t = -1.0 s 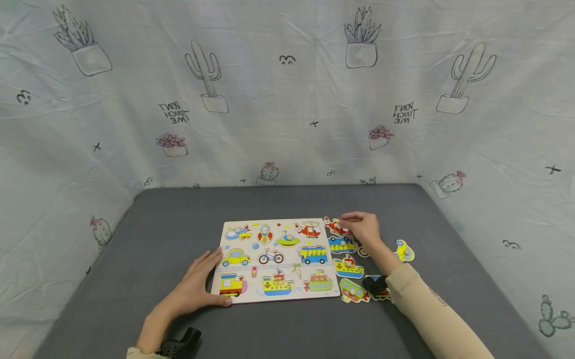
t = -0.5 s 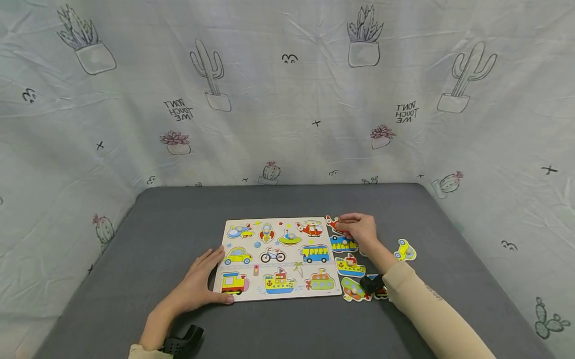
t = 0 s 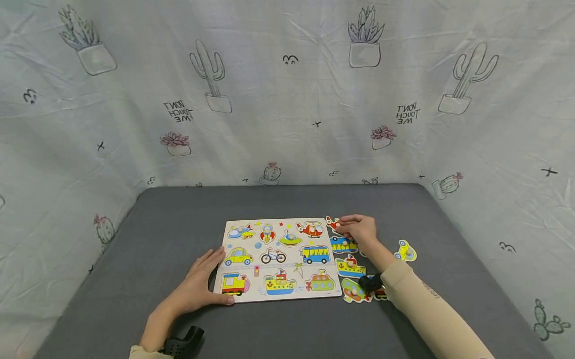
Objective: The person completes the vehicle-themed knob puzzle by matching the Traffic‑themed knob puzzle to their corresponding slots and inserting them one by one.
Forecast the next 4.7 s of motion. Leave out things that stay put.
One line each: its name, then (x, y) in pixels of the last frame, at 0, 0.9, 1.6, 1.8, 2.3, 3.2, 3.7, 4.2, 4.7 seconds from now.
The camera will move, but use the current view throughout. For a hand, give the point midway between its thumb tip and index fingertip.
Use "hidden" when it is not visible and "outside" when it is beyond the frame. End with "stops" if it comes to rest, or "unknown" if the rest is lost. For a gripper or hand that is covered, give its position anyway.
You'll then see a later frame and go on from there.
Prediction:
red helicopter puzzle piece: (338, 227) (337, 227) (337, 226) (337, 223) (333, 221) (312, 227) (310, 231) stops
right hand: (336, 224) (336, 224) (337, 222) (337, 219) (333, 218) (314, 224) (309, 228) stops

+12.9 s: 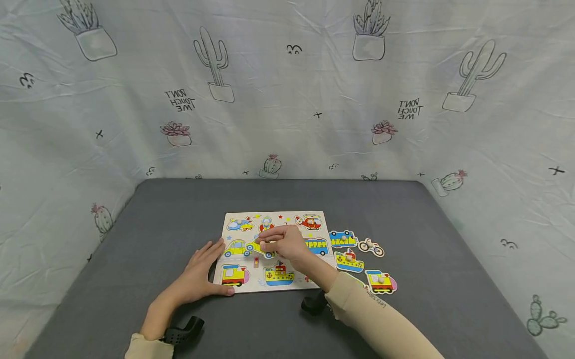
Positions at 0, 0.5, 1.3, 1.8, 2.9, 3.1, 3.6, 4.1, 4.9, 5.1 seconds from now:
yellow car puzzle piece: (260, 246) (241, 250) (236, 250) stops
right hand: (254, 243) (235, 249) (231, 246) (232, 245) (238, 244) (253, 236) (350, 234) (372, 238) (368, 244) (369, 244)

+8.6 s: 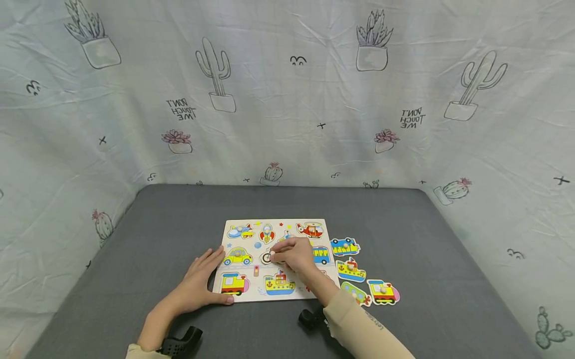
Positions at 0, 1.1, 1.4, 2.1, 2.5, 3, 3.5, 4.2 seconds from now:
right hand: (267, 254) (267, 254) (266, 254) (266, 255) (267, 254) (266, 255) (297, 243) (346, 246)

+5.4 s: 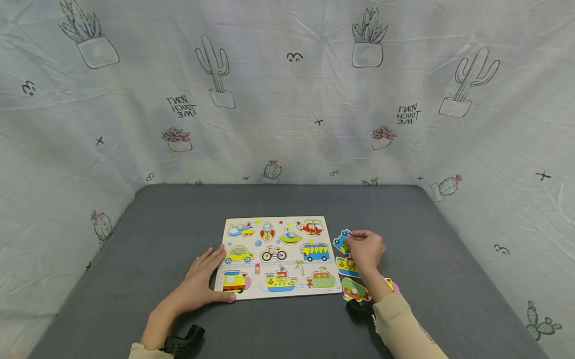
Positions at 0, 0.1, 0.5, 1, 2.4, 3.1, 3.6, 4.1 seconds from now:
blue bus puzzle piece: (346, 242) (346, 242) (348, 237) (339, 229) (316, 247) (315, 252) stops
right hand: (346, 238) (345, 238) (347, 233) (336, 226) (313, 244) (310, 252) stops

